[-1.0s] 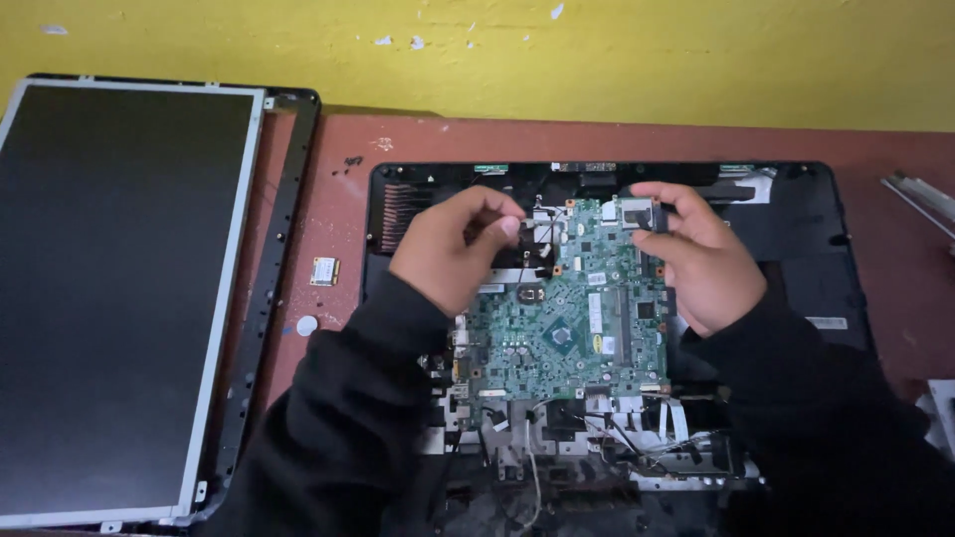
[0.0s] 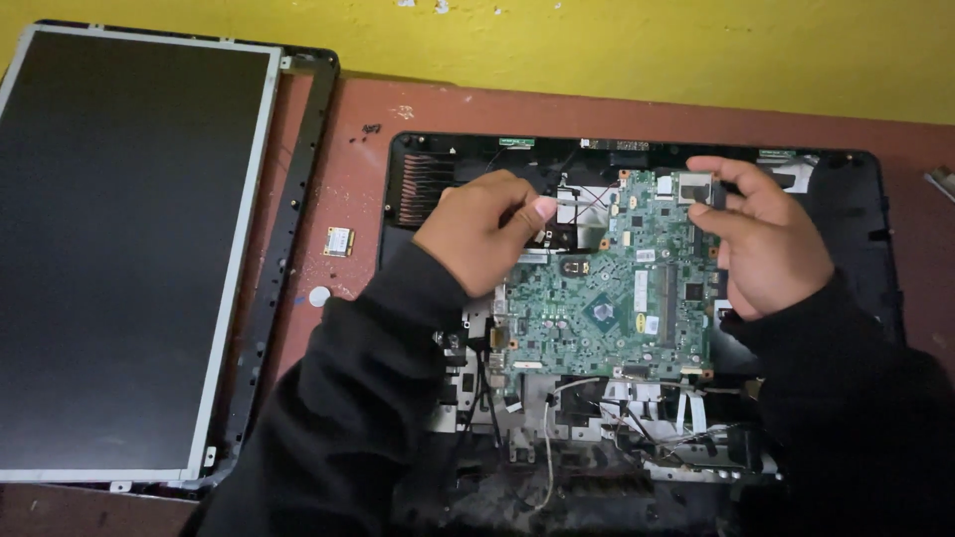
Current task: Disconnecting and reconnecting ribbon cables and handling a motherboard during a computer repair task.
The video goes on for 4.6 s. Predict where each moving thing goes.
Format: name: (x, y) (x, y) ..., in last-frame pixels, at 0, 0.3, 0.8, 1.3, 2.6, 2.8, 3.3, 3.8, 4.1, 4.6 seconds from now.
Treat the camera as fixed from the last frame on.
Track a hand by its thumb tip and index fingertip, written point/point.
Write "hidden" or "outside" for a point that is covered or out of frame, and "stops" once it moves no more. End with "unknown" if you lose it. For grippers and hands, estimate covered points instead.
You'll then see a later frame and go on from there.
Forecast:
green motherboard: (616, 292) (621, 291) (627, 285) (608, 292) (575, 269) (571, 270) (570, 269) (567, 267) (566, 267) (578, 273)
thin wire with white connector: (561, 204) (558, 202) (553, 200) (541, 202) stops
black flat ribbon cable: (809, 177) (809, 177) (809, 177) (809, 177) (809, 177) (809, 177) (809, 177) (789, 169) (789, 168) (787, 182)
left hand: (550, 201)/(523, 233) (555, 218)/(537, 234) (546, 218)/(531, 227) (545, 229)/(532, 234) (550, 250)/(518, 241) (552, 250)/(517, 241) (548, 248)/(514, 238) (543, 247)/(509, 240) (537, 249)/(506, 238) (657, 303)/(659, 212)
right hand: (698, 208)/(692, 163) (703, 203)/(697, 160) (709, 199)/(706, 154) (693, 207)/(687, 163) (628, 218)/(659, 173) (631, 224)/(660, 177) (699, 208)/(688, 167) (686, 176)/(689, 174) (688, 173)/(691, 175) (667, 177)/(663, 174)

